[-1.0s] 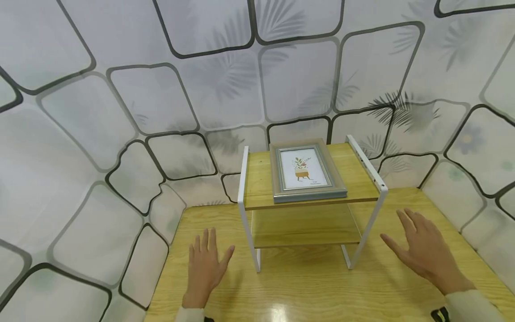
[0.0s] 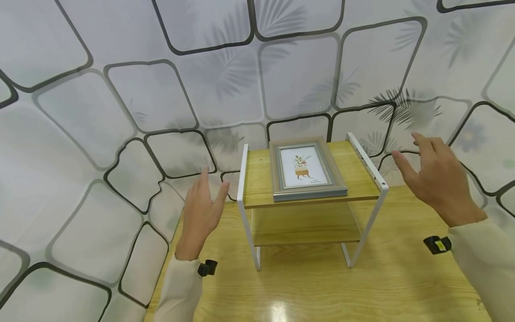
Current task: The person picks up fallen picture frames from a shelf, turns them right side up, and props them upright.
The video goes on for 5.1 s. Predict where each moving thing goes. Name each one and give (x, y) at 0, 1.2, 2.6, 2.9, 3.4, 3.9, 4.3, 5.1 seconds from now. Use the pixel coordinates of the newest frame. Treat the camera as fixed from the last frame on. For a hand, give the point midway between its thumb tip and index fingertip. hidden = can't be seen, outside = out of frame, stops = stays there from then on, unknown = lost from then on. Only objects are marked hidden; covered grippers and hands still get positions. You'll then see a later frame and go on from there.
silver picture frame with plant print: (304, 168) (304, 167) (303, 157) (304, 152) (306, 144) (307, 139) (307, 136) (309, 135)
left hand: (218, 174) (274, 182) (273, 174) (276, 171) (279, 168) (279, 153) stops
right hand: (404, 145) (332, 170) (328, 158) (330, 150) (334, 142) (337, 140) (338, 138) (341, 141)

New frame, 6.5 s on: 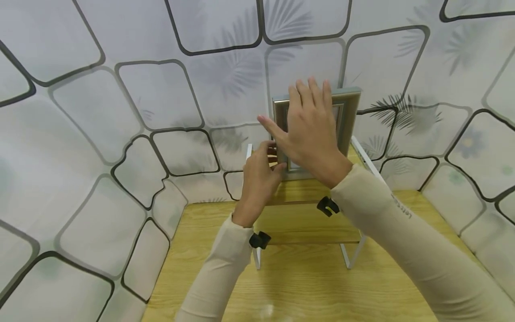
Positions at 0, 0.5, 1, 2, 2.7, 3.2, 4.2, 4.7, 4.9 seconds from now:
silver picture frame with plant print: (314, 135) (313, 135) (312, 135) (313, 134) (315, 135) (318, 135) (324, 137) stops
left hand: (282, 153) (283, 155) (285, 158) (296, 165) (307, 167) (315, 169) (314, 174) (312, 172) (306, 171)
right hand: (276, 103) (277, 106) (279, 105) (288, 103) (298, 103) (305, 103) (315, 103) (315, 102) (311, 103)

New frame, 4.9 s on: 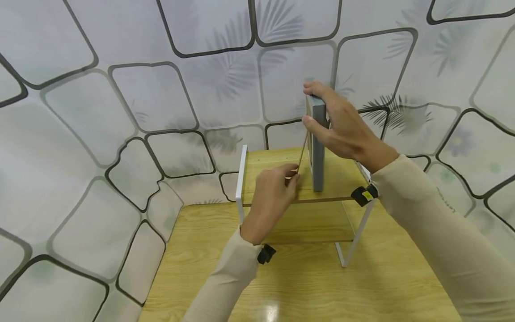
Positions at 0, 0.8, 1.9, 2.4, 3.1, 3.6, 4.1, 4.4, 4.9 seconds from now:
silver picture frame with plant print: (315, 138) (301, 139) (298, 138) (297, 138) (298, 140) (299, 141) (300, 142) (301, 142) (304, 142)
left hand: (300, 171) (280, 172) (279, 165) (298, 156) (303, 158) (302, 159) (298, 161) (294, 160) (288, 159)
right hand: (302, 103) (277, 110) (273, 102) (282, 84) (277, 90) (280, 90) (289, 92) (295, 92) (303, 92)

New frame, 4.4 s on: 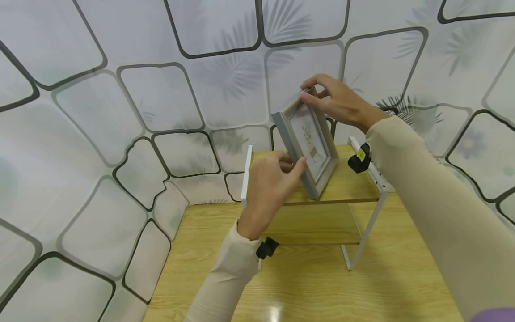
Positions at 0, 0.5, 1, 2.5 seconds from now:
left hand: (301, 162) (294, 160) (288, 154) (282, 149)
right hand: (302, 92) (310, 93) (321, 94) (335, 95)

